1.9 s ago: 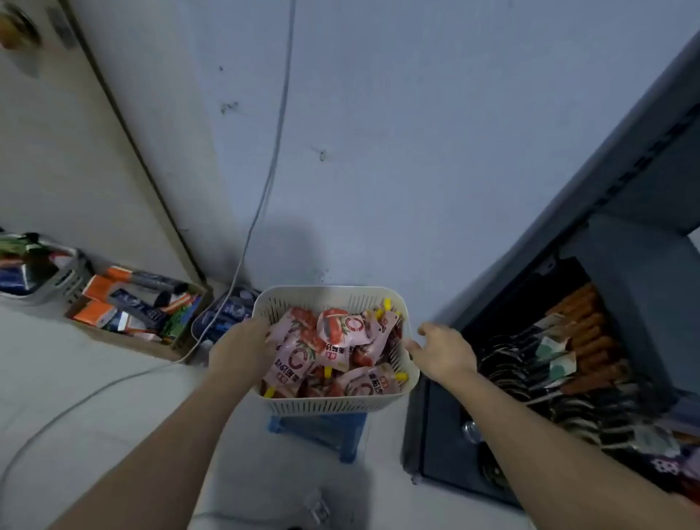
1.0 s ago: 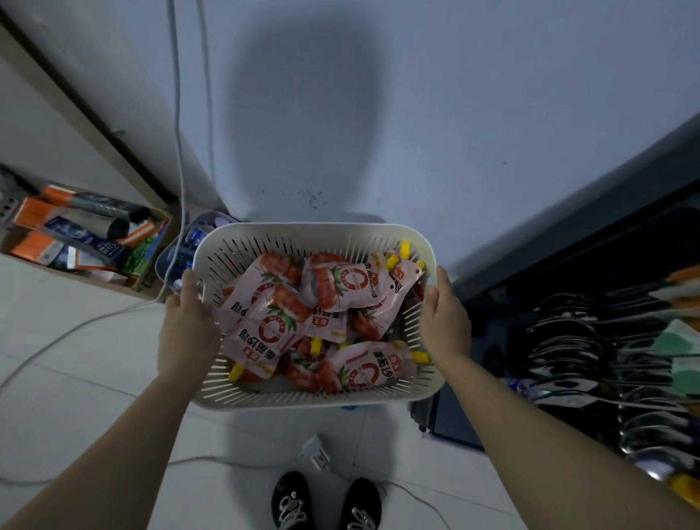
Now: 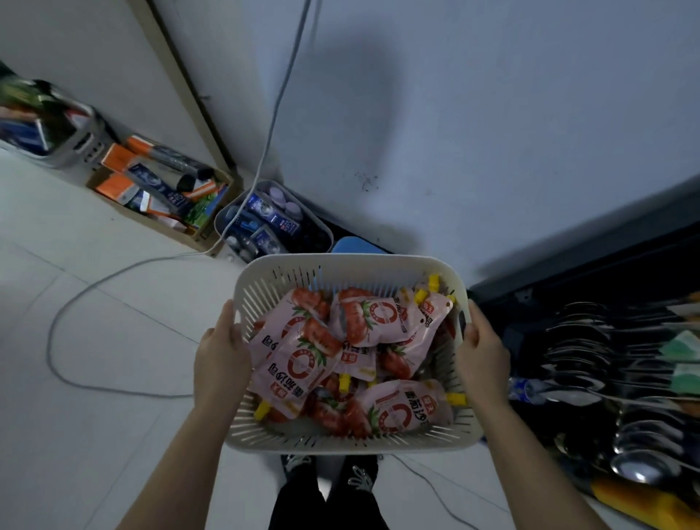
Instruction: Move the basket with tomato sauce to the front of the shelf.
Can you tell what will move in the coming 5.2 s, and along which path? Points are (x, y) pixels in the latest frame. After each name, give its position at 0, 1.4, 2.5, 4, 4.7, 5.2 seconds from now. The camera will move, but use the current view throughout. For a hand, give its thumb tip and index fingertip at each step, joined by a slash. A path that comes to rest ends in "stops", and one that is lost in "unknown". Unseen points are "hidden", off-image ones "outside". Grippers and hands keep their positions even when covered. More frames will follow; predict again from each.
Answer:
white slotted plastic basket: (353, 352) outside hidden hidden hidden hidden
right hand: (471, 324)/(469, 299) outside unknown

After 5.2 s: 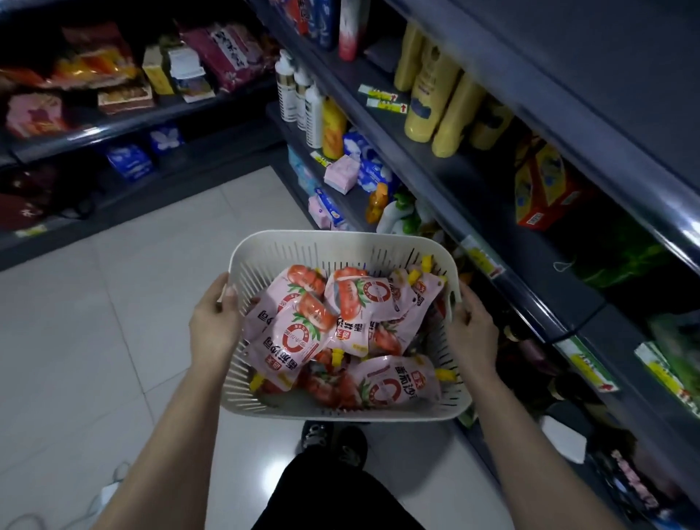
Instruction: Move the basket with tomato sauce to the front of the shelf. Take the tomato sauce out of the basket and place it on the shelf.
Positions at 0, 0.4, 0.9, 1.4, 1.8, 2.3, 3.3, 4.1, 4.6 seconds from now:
pink tomato sauce pouch: (366, 295) (366, 295) (366, 295) (366, 295) (366, 295) (365, 320) (363, 331) (365, 310) (358, 272)
pink tomato sauce pouch: (406, 315) (406, 315) (406, 315) (406, 315) (406, 315) (395, 341) (386, 348) (389, 324) (423, 277)
left hand: (230, 285)/(228, 273) (236, 274)/(235, 264) (244, 297)/(234, 268) (276, 311)/(275, 280) (366, 294)/(365, 262) (371, 297)/(360, 277) (382, 282)/(389, 284) (392, 272)/(382, 267) (393, 222)/(378, 221)
right hand: (461, 304)/(456, 279) (444, 300)/(444, 281) (438, 307)/(452, 282) (416, 310)/(426, 283) (405, 298)/(424, 283) (412, 288)/(430, 288) (404, 274)/(404, 271) (413, 268)/(410, 259) (482, 236)/(478, 212)

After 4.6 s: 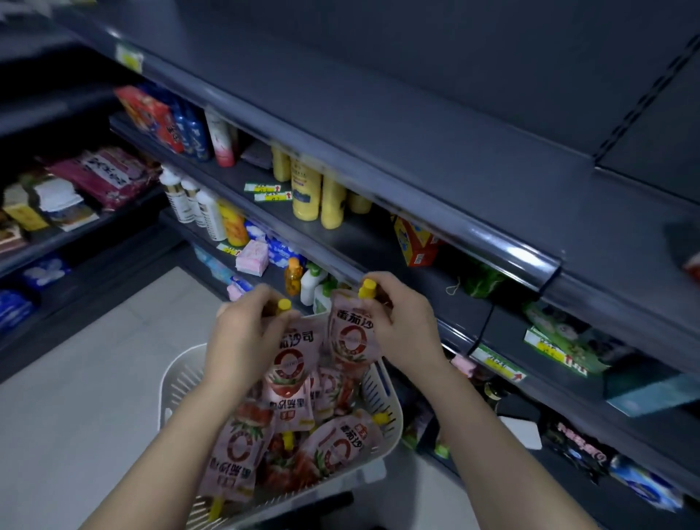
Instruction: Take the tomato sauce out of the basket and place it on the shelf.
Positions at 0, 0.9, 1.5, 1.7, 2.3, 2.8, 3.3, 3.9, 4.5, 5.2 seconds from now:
pink tomato sauce pouch: (291, 352) outside outside outside outside (699, 191) outside outside stops
pink tomato sauce pouch: (354, 331) outside outside outside outside outside outside outside outside outside
left hand: (296, 310)/(283, 313) outside outside outside outside outside outside outside outside outside
right hand: (369, 300)/(360, 282) outside outside outside outside outside outside outside outside outside

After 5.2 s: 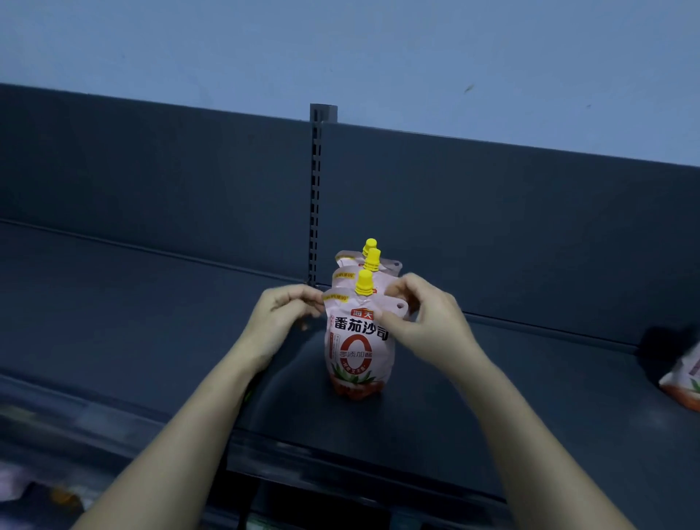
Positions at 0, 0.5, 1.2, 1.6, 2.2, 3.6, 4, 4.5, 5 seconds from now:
left hand: (310, 312)/(329, 305) (323, 307)/(328, 312) (198, 449)/(204, 433) outside outside outside outside outside outside
right hand: (377, 311)/(385, 303) (386, 319)/(390, 321) (302, 420)/(311, 375) outside outside outside outside outside outside

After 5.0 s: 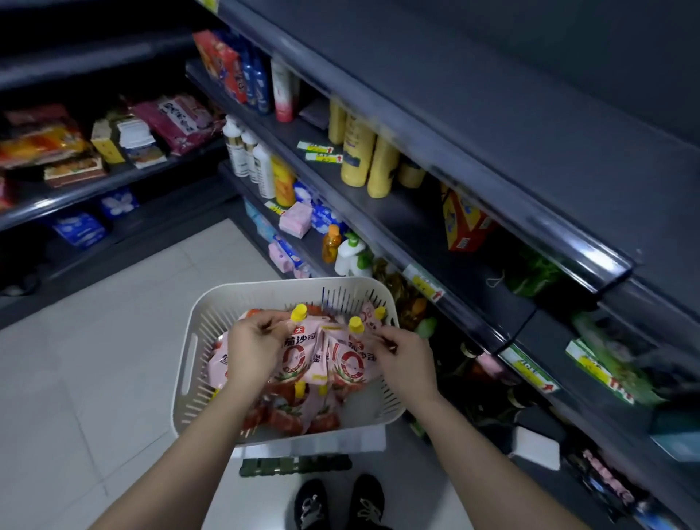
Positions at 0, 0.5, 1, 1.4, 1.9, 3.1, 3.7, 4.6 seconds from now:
pink tomato sauce pouch: (295, 350) (380, 336) outside hidden outside outside outside outside
pink tomato sauce pouch: (350, 357) (459, 347) outside hidden outside outside outside outside
left hand: (294, 325)/(295, 320) (371, 283)/(373, 282) outside unknown
right hand: (361, 337)/(359, 333) (482, 315)/(477, 312) outside unknown

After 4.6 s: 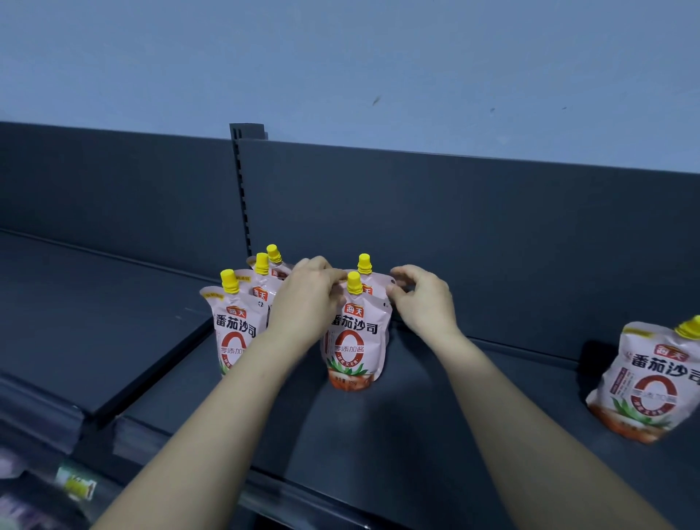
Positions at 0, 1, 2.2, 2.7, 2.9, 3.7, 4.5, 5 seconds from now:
left hand: (339, 287)/(347, 270) outside outside outside outside outside outside outside
right hand: (391, 284)/(392, 271) outside/(5, 477) outside outside outside outside outside outside

